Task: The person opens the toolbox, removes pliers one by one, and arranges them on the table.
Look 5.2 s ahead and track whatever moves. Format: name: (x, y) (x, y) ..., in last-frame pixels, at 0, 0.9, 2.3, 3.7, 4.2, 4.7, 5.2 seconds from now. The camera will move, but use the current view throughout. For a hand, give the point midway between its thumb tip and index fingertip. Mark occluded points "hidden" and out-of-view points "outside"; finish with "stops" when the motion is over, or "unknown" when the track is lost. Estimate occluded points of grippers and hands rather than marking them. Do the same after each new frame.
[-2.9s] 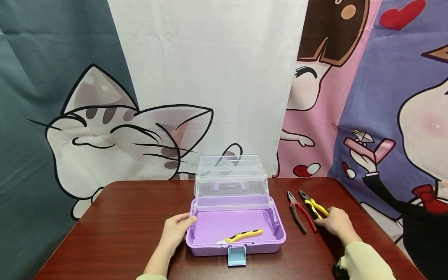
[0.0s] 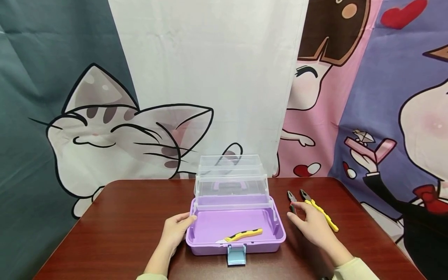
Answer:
right hand: (291, 209) (271, 214) (251, 230) (247, 239) (246, 238) (245, 238) (243, 233)

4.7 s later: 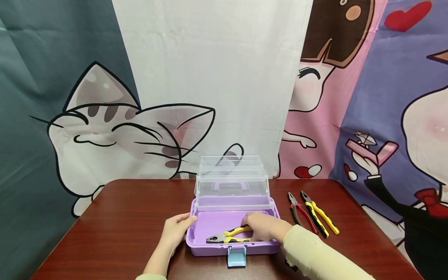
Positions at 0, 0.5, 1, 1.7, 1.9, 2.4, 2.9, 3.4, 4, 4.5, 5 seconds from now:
yellow and black pliers: (230, 236) (230, 233) (233, 229) (235, 220) (236, 217) (239, 213) (241, 211) (245, 206) (259, 197) (266, 194) (273, 191)
right hand: (245, 239) (243, 234) (247, 230) (250, 226) (250, 224) (251, 222) (253, 220) (256, 217) (270, 209) (277, 205) (284, 202)

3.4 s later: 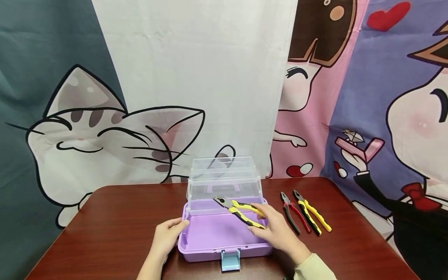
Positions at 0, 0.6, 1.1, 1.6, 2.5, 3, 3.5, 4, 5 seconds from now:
yellow and black pliers: (237, 208) (252, 198) (259, 195) (266, 192) (286, 190) (294, 190) (304, 192) (313, 191) (320, 194)
right hand: (249, 219) (263, 209) (270, 205) (276, 202) (297, 201) (306, 202) (315, 203) (324, 203) (331, 205)

